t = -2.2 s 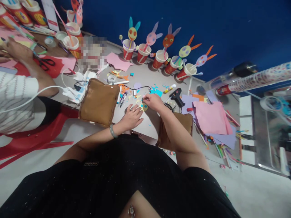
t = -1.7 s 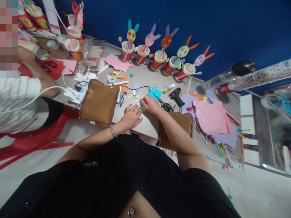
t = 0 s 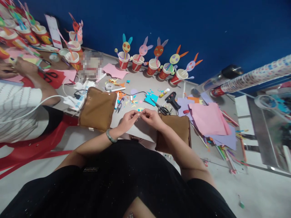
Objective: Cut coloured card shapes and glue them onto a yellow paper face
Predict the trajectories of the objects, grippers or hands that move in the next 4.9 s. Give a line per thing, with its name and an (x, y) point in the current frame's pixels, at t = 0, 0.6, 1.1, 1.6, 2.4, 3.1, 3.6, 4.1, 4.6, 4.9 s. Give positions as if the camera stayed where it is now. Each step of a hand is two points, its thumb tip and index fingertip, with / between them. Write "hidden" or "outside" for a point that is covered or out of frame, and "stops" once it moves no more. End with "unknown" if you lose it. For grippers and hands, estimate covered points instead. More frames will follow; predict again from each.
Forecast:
small blue card piece: hidden (160, 90) (160, 90) (160, 90) (160, 90) (163, 89) (176, 81) (149, 107) (147, 116) (148, 116)
left hand: (140, 113)/(140, 115) (136, 120)/(135, 121) (130, 109)/(127, 110) (126, 106)/(127, 104) (133, 97)/(134, 96) (134, 97)/(136, 97) (135, 95)/(136, 96) (148, 109)/(147, 107) (145, 114)/(144, 116) (146, 117)/(146, 118)
right hand: (139, 115)/(141, 117) (141, 126)/(142, 127) (157, 126)/(156, 127) (153, 126)/(152, 127) (178, 90)/(178, 90) (163, 92)/(165, 92) (177, 83)/(179, 84) (149, 108)/(153, 109) (149, 118)/(153, 117) (150, 118)/(155, 119)

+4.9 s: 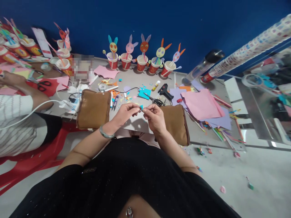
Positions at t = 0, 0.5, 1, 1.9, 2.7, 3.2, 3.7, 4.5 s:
black-handled scissors: (155, 101) (155, 101) (154, 99) (150, 108) (145, 113) (144, 113) (144, 115) (145, 116)
small blue card piece: (141, 107) (139, 109) (135, 107) (138, 103) (143, 102) (142, 102) (142, 103) (140, 104)
left hand: (139, 109)/(140, 110) (139, 109)/(137, 111) (134, 108)/(133, 110) (139, 102)/(135, 105) (144, 102)/(140, 107) (144, 102)/(140, 107) (143, 103)/(140, 107) (140, 105)/(138, 108)
right hand: (143, 108)/(148, 110) (141, 109)/(144, 110) (157, 101)/(156, 101) (150, 112)/(152, 108) (141, 124)/(144, 114) (139, 121)/(144, 114) (138, 122)/(144, 115) (141, 125)/(145, 117)

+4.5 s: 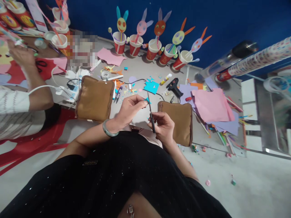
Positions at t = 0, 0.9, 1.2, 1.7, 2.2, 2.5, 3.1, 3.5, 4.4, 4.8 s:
black-handled scissors: (151, 114) (153, 114) (153, 115) (153, 114) (153, 112) (153, 111) (160, 104) (167, 99) (160, 104) (165, 100)
small blue card piece: (148, 101) (147, 103) (147, 103) (146, 101) (146, 99) (145, 98) (143, 97) (149, 102) (153, 107) (154, 109)
left hand: (148, 102)/(145, 104) (146, 105)/(145, 106) (146, 105)/(144, 106) (146, 103)/(144, 104) (144, 102)/(142, 103) (143, 101)/(142, 102) (144, 100)/(142, 100) (149, 102)/(147, 104) (147, 112)/(148, 111) (149, 110)/(151, 110)
right hand: (145, 123)/(150, 114) (152, 127)/(154, 116) (153, 127)/(154, 116) (152, 125)/(154, 114) (152, 123)/(153, 112) (152, 121)/(153, 111) (159, 111)/(159, 106) (161, 105)/(161, 102) (151, 110)/(160, 100) (157, 107)/(165, 100)

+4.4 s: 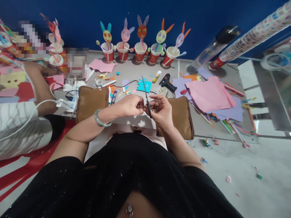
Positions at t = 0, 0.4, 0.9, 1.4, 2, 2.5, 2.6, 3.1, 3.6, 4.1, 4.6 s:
black-handled scissors: (147, 101) (153, 96) (154, 94) (153, 95) (152, 96) (148, 110) (148, 110) (147, 112) (154, 106) (146, 110) (145, 111)
left hand: (140, 111)/(141, 110) (141, 108)/(143, 108) (146, 105)/(143, 104) (141, 98)/(142, 103) (144, 105)/(141, 106) (140, 104)/(138, 105) (140, 105)/(138, 105) (141, 104)/(139, 105) (142, 105)/(140, 105) (142, 103)/(139, 104) (141, 103)/(138, 105)
right hand: (141, 108)/(150, 97) (146, 104)/(155, 97) (146, 99)/(154, 101) (146, 101)/(153, 101) (145, 102)/(153, 103) (147, 119)/(148, 110) (148, 121)/(148, 112) (144, 123)/(147, 115) (147, 116)/(152, 109) (139, 120)/(145, 114) (138, 120)/(144, 114)

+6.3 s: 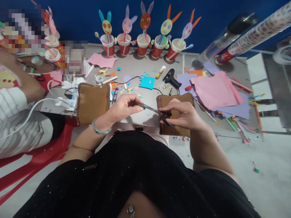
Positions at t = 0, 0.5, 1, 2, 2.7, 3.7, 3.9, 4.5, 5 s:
black-handled scissors: (158, 111) (157, 111) (180, 93) (157, 96) (155, 103) (151, 99) (151, 99) (151, 99) (152, 103)
small blue card piece: (143, 106) (142, 106) (142, 104) (142, 107) (136, 106) (140, 113) (142, 109) (142, 113) (136, 110)
left hand: (144, 109)/(142, 107) (143, 109)/(142, 107) (143, 105)/(140, 105) (145, 109)/(141, 111) (140, 108)/(136, 109) (146, 113)/(142, 117) (143, 109)/(143, 113) (146, 110)/(141, 114) (136, 109)/(134, 111)
right hand: (160, 121)/(159, 112) (160, 121)/(158, 111) (179, 102)/(176, 97) (149, 110)/(154, 97) (158, 108)/(159, 105) (141, 112)/(143, 114) (142, 107)/(143, 109) (141, 115)/(145, 110) (152, 107)/(154, 103)

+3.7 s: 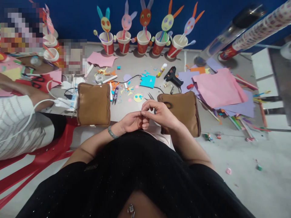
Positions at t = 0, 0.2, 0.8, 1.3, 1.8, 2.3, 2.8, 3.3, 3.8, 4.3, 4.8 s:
black-handled scissors: (154, 100) (154, 100) (154, 100) (153, 102) (153, 108) stops
yellow glue stick: (162, 70) (162, 70) (162, 70) (162, 70) (162, 70) (160, 70) (143, 94) (145, 94) (141, 106) (144, 101) (144, 96)
left hand: (147, 113)/(143, 117) (144, 109)/(144, 112) (147, 110)/(141, 114) (137, 108)/(135, 110) (136, 111)/(137, 113) (138, 111)/(138, 111) (138, 111)/(139, 110) (138, 111)/(139, 110) (138, 111)/(140, 109) (138, 111)/(139, 109) (132, 105)/(135, 104)
right hand: (141, 112)/(144, 114) (143, 107)/(144, 109) (142, 115)/(146, 110) (153, 106)/(155, 102) (156, 91)/(160, 89) (159, 70)/(162, 71) (143, 91)/(145, 95) (145, 92)/(145, 94) (143, 108)/(141, 100) (145, 99)/(146, 99) (144, 97)/(142, 95)

